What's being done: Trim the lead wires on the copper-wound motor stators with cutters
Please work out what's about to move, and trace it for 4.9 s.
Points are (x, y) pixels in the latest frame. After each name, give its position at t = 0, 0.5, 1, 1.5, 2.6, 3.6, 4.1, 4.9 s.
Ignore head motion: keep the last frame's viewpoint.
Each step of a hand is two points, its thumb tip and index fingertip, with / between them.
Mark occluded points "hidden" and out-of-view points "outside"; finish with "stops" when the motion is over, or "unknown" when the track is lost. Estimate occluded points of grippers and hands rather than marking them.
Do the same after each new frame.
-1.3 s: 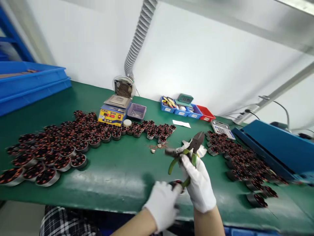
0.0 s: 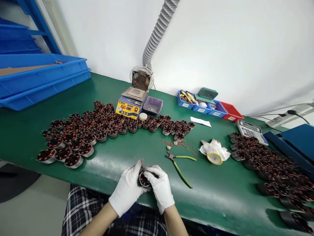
copper-wound motor stator: (145, 179) (144, 178) (144, 179) (150, 186) (151, 185) (155, 196) (158, 195) (148, 189)
left hand: (144, 185)/(142, 160) (146, 190)/(145, 164) (146, 191)/(147, 173) (159, 202)/(155, 164) (148, 183)/(148, 184) (147, 196)/(152, 183) (144, 188)/(153, 173) (137, 185)/(148, 177)
right hand: (145, 172)/(144, 172) (153, 172)/(153, 168) (161, 171)/(158, 173) (153, 193)/(146, 173) (155, 184)/(151, 183) (157, 187)/(158, 194) (160, 186)/(157, 192) (149, 181)/(152, 188)

